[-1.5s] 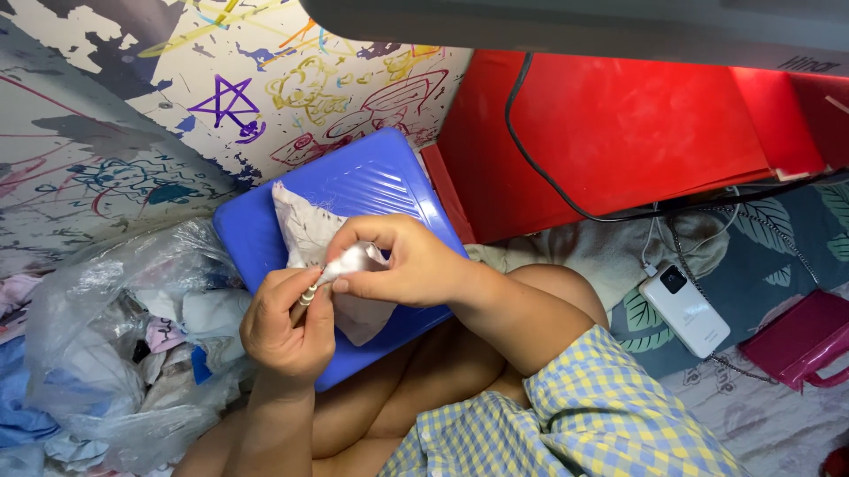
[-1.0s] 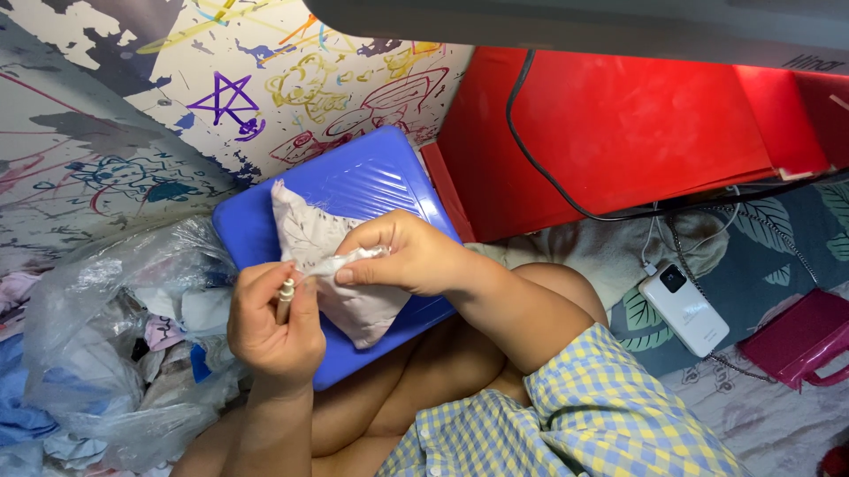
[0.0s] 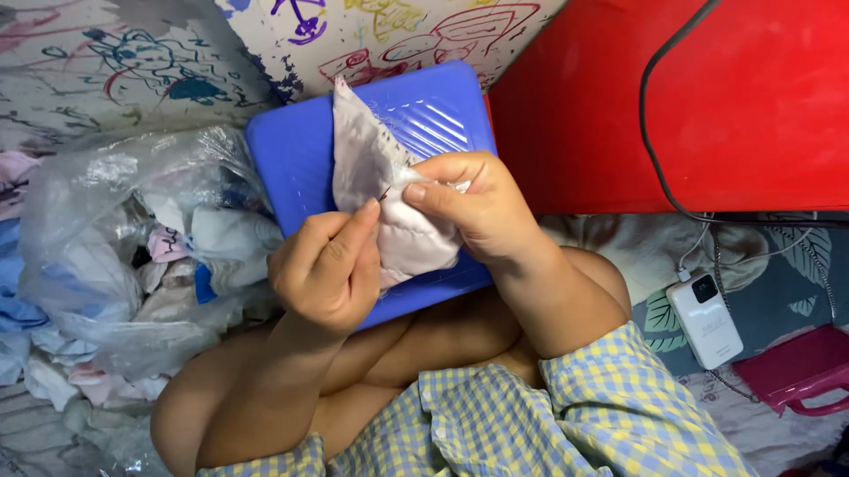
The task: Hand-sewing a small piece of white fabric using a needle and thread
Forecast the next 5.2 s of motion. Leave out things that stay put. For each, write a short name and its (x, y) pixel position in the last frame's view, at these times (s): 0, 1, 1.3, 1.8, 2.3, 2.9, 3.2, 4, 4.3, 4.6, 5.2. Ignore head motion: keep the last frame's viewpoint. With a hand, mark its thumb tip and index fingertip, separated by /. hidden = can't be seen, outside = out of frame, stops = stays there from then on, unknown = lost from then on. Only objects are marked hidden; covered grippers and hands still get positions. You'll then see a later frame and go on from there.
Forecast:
small cream-handled needle tool: (379, 199) (381, 199) (381, 199) (263, 214) (383, 192) hidden hidden (379, 193) (379, 194) (378, 195) hidden
left hand: (364, 219)/(381, 202) (323, 214)/(323, 190) (366, 214)/(380, 200) (276, 211)/(267, 180) (366, 210)/(384, 194) (341, 219)/(352, 201) (317, 219)/(324, 195) (362, 212)/(378, 193) (298, 222)/(301, 195) (357, 213)/(378, 198) (343, 220)/(356, 198)
right hand: (415, 195)/(408, 184) (412, 192)/(403, 185) (413, 191)/(404, 184) (418, 189)/(407, 182) (419, 189)/(408, 179) (398, 207)/(394, 194) (397, 198)/(397, 198) (407, 191)/(398, 183) stops

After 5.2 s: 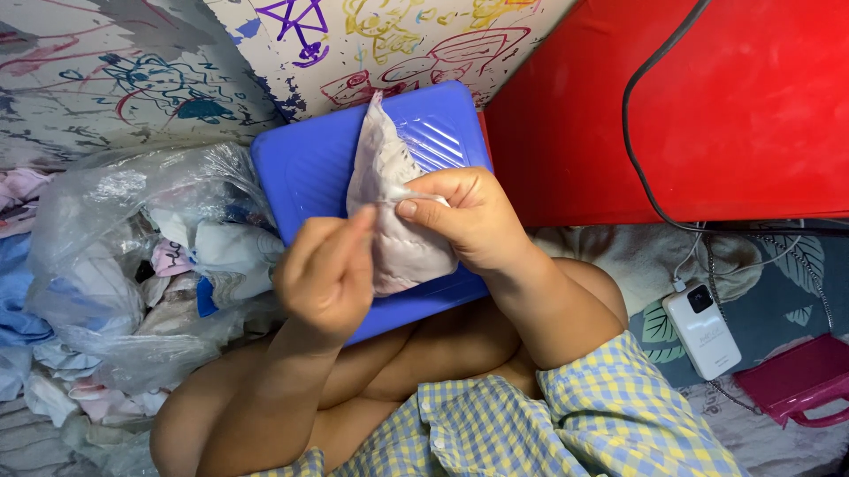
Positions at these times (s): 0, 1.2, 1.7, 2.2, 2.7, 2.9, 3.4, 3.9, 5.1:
small cream-handled needle tool: hidden hidden (376, 205) (308, 217) (387, 204) (385, 203) (387, 198) (380, 203) (385, 206)
left hand: (348, 230)/(361, 210) (358, 223)/(371, 206) (363, 222)/(373, 204) (310, 215)/(306, 190) (370, 221)/(386, 204) stops

